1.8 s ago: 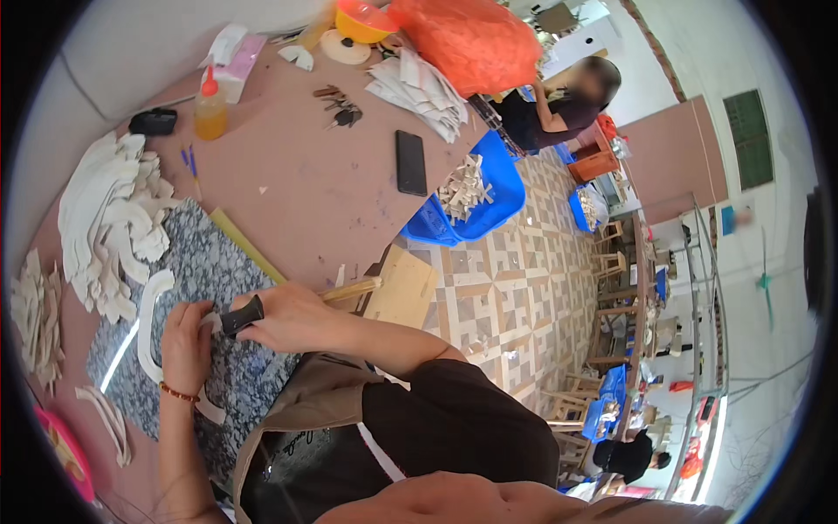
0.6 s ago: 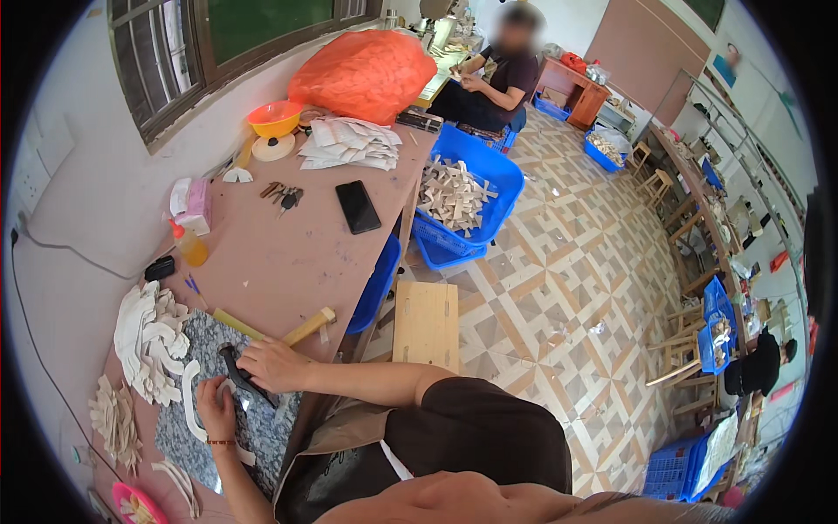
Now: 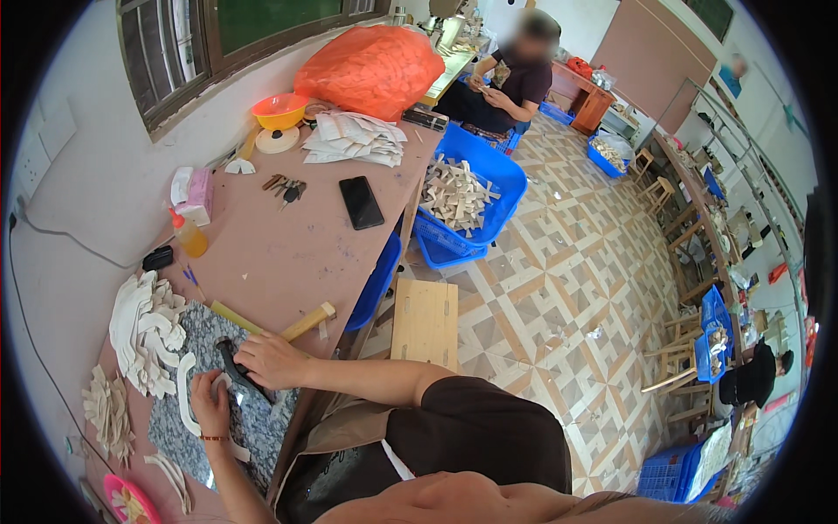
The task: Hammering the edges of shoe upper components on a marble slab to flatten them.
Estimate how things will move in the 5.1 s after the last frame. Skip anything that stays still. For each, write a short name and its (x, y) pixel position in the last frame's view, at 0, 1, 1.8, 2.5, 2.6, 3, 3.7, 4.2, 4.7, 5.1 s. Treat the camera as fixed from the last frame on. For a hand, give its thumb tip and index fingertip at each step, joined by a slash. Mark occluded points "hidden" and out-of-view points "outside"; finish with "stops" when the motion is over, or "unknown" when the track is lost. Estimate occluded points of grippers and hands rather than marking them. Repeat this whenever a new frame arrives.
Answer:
black-headed hammer with wooden handle: (244, 371) (259, 418) (277, 428) (279, 422) (281, 418) (290, 407) (314, 395) stops
curved white shoe upper strip: (221, 415) (246, 459) (260, 475) (264, 466) (266, 464) (272, 462) (297, 455) stops
left hand: (218, 384)/(216, 375) (235, 434)/(232, 423) (250, 447)/(246, 435) (252, 438)/(248, 425) (255, 439)/(253, 425) (264, 425)/(267, 414) (288, 416)/(289, 409) stops
right hand: (251, 376)/(240, 361) (270, 423)/(262, 413) (286, 432)/(282, 424) (289, 422)/(281, 412) (292, 421)/(281, 409) (302, 410)/(291, 396) (327, 398)/(312, 383) stops

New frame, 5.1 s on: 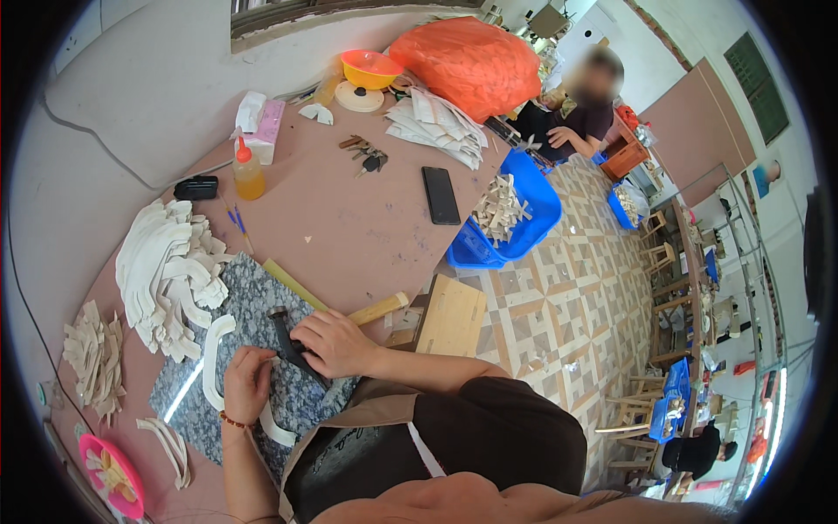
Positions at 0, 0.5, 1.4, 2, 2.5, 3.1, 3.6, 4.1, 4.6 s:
black-headed hammer with wooden handle: (293, 350) (292, 353) (380, 333) (371, 333) (363, 335) (359, 334) (358, 321) (347, 327) (339, 355)
curved white shoe upper strip: (264, 410) (262, 415) (318, 394) (315, 398) (313, 396) (322, 393) (325, 361) (319, 368) (316, 384)
curved white shoe upper strip: (209, 359) (209, 359) (209, 359) (209, 359) (209, 359) (209, 359) (224, 389) (231, 400) (244, 419)
left hand: (264, 365)/(270, 356) (264, 369)/(269, 363) (331, 363)/(330, 351) (327, 370)/(324, 358) (317, 376)/(310, 359) (320, 388)/(321, 367) (324, 393)/(318, 368) (317, 397)/(314, 378) (319, 418)/(310, 396)
right hand: (307, 355)/(297, 338) (304, 355)/(294, 337) (366, 357)/(353, 333) (357, 355)/(346, 332) (348, 358)/(337, 337) (342, 355)/(328, 333) (336, 351)/(324, 331) (332, 353)/(318, 332) (331, 375)/(311, 357)

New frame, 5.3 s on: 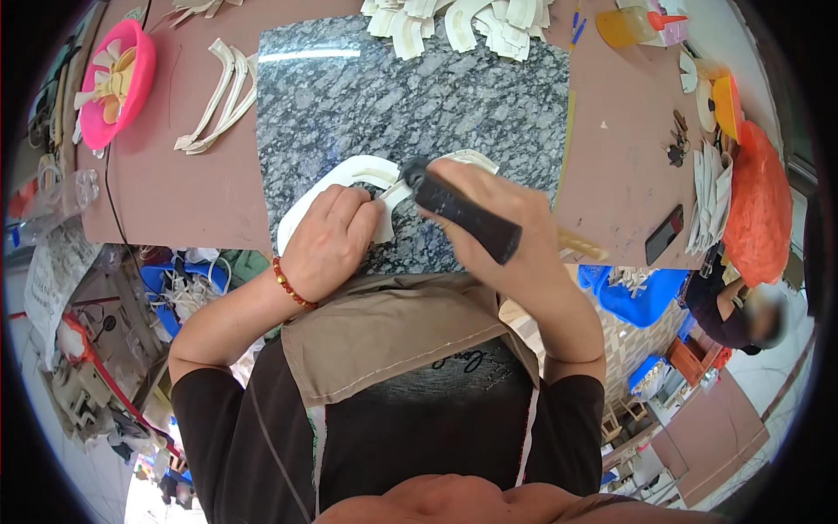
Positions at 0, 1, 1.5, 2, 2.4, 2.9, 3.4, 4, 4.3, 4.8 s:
black-headed hammer with wooden handle: (465, 214) (532, 221) (456, 182) (419, 190) (429, 187) (505, 199) (500, 185) (498, 174) (491, 177) (498, 108)
curved white shoe upper strip: (409, 187) (437, 181) (404, 168) (388, 168) (375, 169) (427, 179) (431, 177) (438, 175) (459, 192) (452, 191)
curved white shoe upper strip: (325, 185) (319, 74) stops
left hand: (364, 229)/(374, 209) (420, 185)/(443, 167) (379, 172)/(392, 149) (371, 156)/(385, 148) (361, 163)/(371, 152) (398, 184)/(414, 170) (393, 187)/(420, 168) (398, 183)/(419, 171) (418, 185)/(424, 166) (474, 141)/(463, 138)
right hand: (437, 221)/(425, 181) (484, 211)/(502, 186) (425, 186)/(432, 157) (430, 192)/(437, 183) (422, 190)/(440, 179) (464, 198)/(479, 173) (454, 188)/(472, 162) (457, 179)/(469, 157) (469, 184)/(472, 162) (507, 137)/(503, 121)

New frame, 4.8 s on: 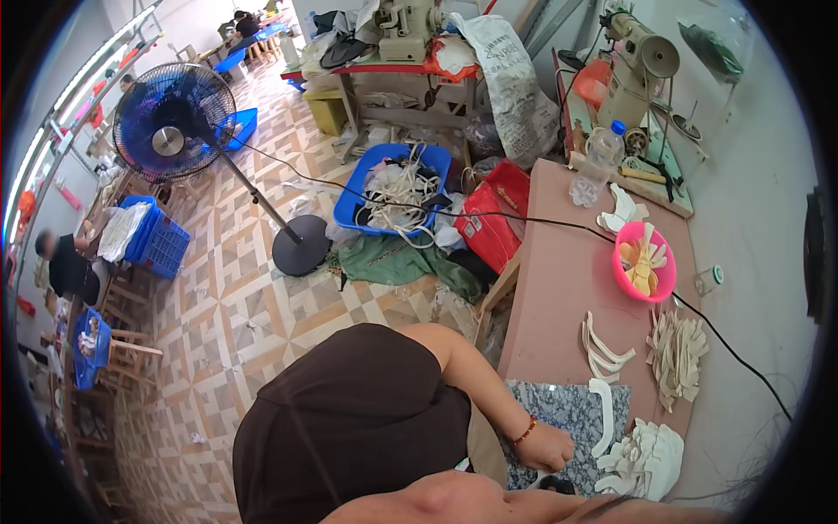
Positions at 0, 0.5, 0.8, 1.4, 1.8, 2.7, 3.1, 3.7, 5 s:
black-headed hammer with wooden handle: (557, 486) outside (495, 505) (508, 511) (511, 511) (499, 518) (464, 522) (495, 512) (470, 501)
curved white shoe upper strip: (515, 464) (508, 460) (525, 443) (548, 448) (548, 454) (541, 453) (485, 444) (517, 466) (477, 459)
left hand: (541, 475)/(542, 468) (536, 434)/(538, 438) (563, 423)/(566, 424) (576, 428)/(580, 424) (564, 446)/(568, 443) (572, 431)/(576, 424) (516, 433)/(522, 442) (522, 456)/(530, 464) (469, 441)/(483, 451)
right hand: (538, 494)/(546, 490) (489, 509)/(491, 509) (502, 493)/(499, 497) (519, 493)/(506, 495) (522, 494)/(505, 495) (509, 500)/(499, 503) (481, 509)/(483, 513) (499, 493)/(511, 500) (472, 487)/(482, 492)

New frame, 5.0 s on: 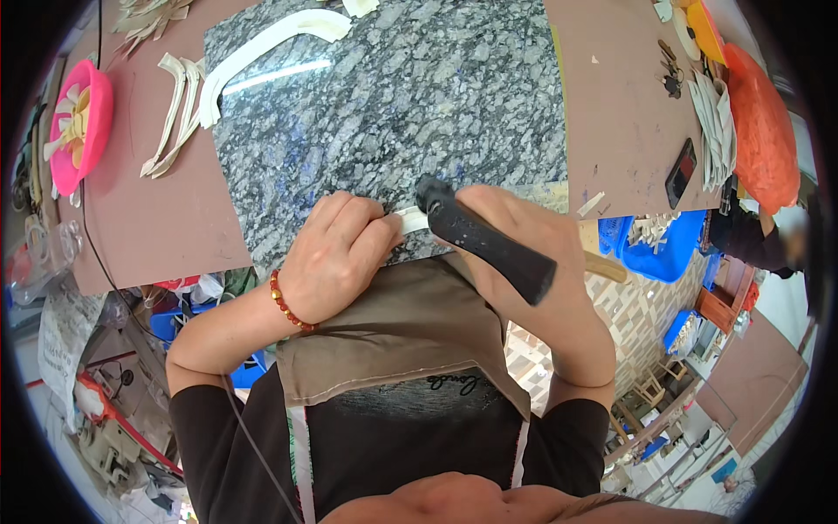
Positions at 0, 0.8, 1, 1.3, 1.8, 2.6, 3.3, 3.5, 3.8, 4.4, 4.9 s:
black-headed hammer with wooden handle: (484, 240) (493, 220) (551, 254) (518, 260) (578, 266) (543, 212) (552, 212) (536, 225) (520, 245) (471, 266) (518, 236)
curved white shoe upper strip: (411, 220) (411, 214) (437, 212) (430, 211) (174, 222) (435, 216) (400, 223) (396, 227) (390, 232) (408, 224) (409, 201)
left hand: (385, 243)/(393, 223) (391, 223)/(394, 191) (401, 217)/(422, 182) (399, 214)/(410, 198) (236, 246)/(230, 188) (436, 216)/(453, 198) (436, 227)/(458, 202) (420, 221)/(443, 205) (412, 235)/(437, 214) (368, 237)/(391, 219) (364, 234)/(383, 219)
right hand: (457, 241)/(464, 225) (448, 227)/(458, 203) (493, 250)/(512, 235) (477, 255)/(493, 243) (536, 267)/(552, 247) (499, 210)/(520, 201) (504, 202)/(524, 191) (495, 218)/(513, 206) (486, 233)/(501, 220) (459, 255)/(467, 234) (461, 236)/(467, 212)

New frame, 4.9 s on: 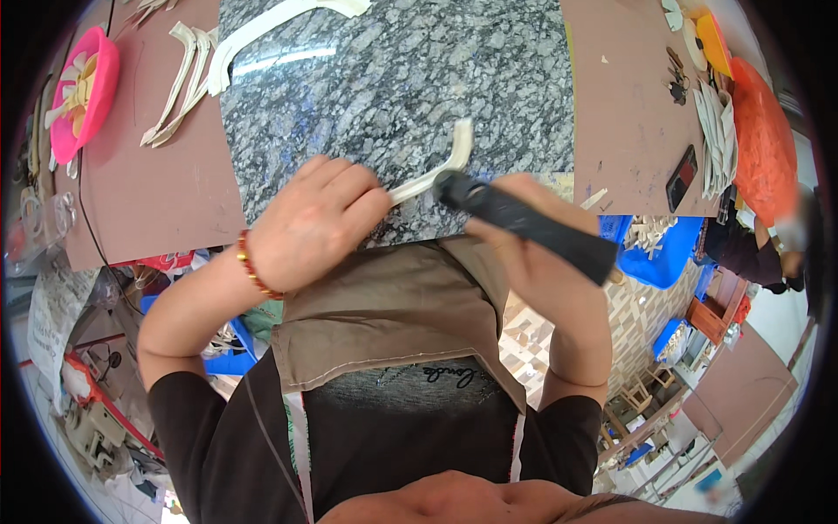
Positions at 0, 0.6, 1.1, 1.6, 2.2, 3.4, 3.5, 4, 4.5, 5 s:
black-headed hammer with wooden handle: (528, 224) (535, 206) (498, 239) (440, 264) (576, 172) (561, 171) (536, 162) (495, 156) (496, 161) (492, 171)
curved white shoe upper strip: (414, 187) (456, 170) (440, 158) (408, 166) (383, 169) hidden hidden hidden (214, 96) (214, 96)
curved white shoe upper strip: (268, 20) (268, 20) (268, 20) (268, 20) (268, 20) (295, 15) (287, 10) (260, 17) (280, 113) (314, 222)
left hand: (367, 220)/(387, 205) (386, 231)/(413, 206) (369, 238)/(391, 212) (359, 244)/(369, 222) (409, 247)/(396, 191) (238, 30)/(242, 8) (267, 24)/outside (258, 21)/(270, 2) (412, 182)/(436, 183) (381, 175)/(406, 169)
right hand: (469, 223)/(476, 198) (477, 196)/(495, 181) (459, 236)/(467, 220) (435, 257)/(437, 237) (528, 181)/(541, 164) (523, 164)/(523, 160) (493, 157)/(493, 149) (457, 149)/(478, 144) (459, 154)/(480, 145) (455, 167)/(465, 154)

